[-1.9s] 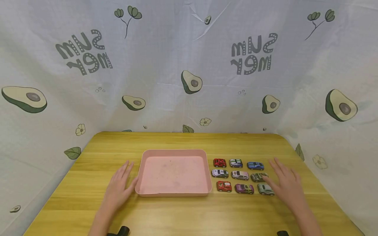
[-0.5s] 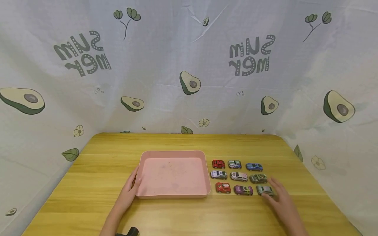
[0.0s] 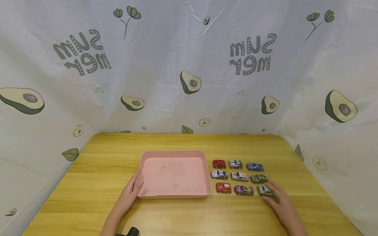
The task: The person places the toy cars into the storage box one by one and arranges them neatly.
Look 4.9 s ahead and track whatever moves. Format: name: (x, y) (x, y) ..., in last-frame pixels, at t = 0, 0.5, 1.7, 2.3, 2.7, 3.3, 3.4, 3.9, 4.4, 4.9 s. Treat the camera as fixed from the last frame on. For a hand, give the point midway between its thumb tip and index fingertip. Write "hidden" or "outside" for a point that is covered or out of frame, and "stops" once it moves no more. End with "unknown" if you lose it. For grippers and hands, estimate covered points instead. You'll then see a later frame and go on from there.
pale green and white toy car: (266, 191) (268, 193) (270, 192) (267, 190) (258, 185) (249, 180) (246, 179) (235, 176) (219, 175) (200, 176)
right hand: (272, 191) (273, 193) (275, 192) (272, 189) (264, 185) (254, 181) (252, 180) (241, 177) (224, 176) (206, 177)

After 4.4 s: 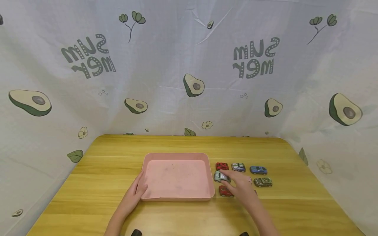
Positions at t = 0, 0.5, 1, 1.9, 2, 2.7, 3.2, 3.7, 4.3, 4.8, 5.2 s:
pale green and white toy car: (223, 178) (204, 179) (187, 182) (164, 191) (164, 192) stops
right hand: (228, 178) (209, 180) (190, 183) (166, 191) (166, 192) stops

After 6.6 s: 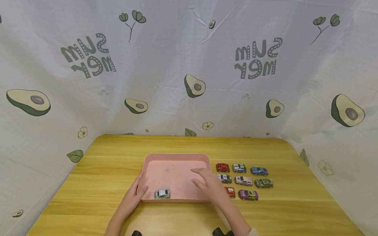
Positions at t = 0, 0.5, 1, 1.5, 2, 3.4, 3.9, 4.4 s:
right hand: (198, 176) (215, 174) (235, 177) (259, 179) (271, 182) (273, 182) (272, 182) (266, 181)

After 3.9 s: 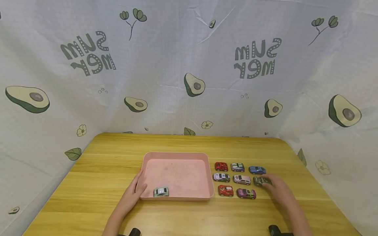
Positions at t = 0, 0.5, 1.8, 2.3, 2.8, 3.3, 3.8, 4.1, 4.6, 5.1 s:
green camouflage toy car: (262, 181) (257, 179) (226, 173) (206, 174) (191, 175) (178, 175) (169, 177) (164, 177) (161, 181) (162, 181)
right hand: (269, 181) (264, 180) (234, 173) (213, 175) (198, 176) (185, 176) (174, 176) (170, 176) (167, 180) (167, 180)

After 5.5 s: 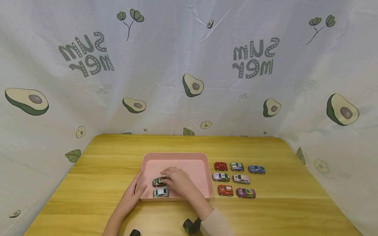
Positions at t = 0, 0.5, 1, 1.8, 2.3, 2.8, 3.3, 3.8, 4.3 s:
right hand: (168, 178) (178, 176) (192, 176) (219, 175) (237, 174) (250, 172) (258, 171) (264, 168) (263, 169)

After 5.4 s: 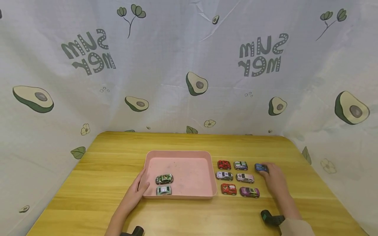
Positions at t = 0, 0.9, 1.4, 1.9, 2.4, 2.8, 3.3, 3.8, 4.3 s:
blue toy car: (263, 168) (247, 166) (235, 163) (219, 162) (206, 161) (198, 161) (190, 163) (184, 164) (176, 165)
right hand: (270, 168) (254, 166) (243, 163) (226, 163) (212, 163) (204, 163) (196, 164) (190, 165) (182, 165)

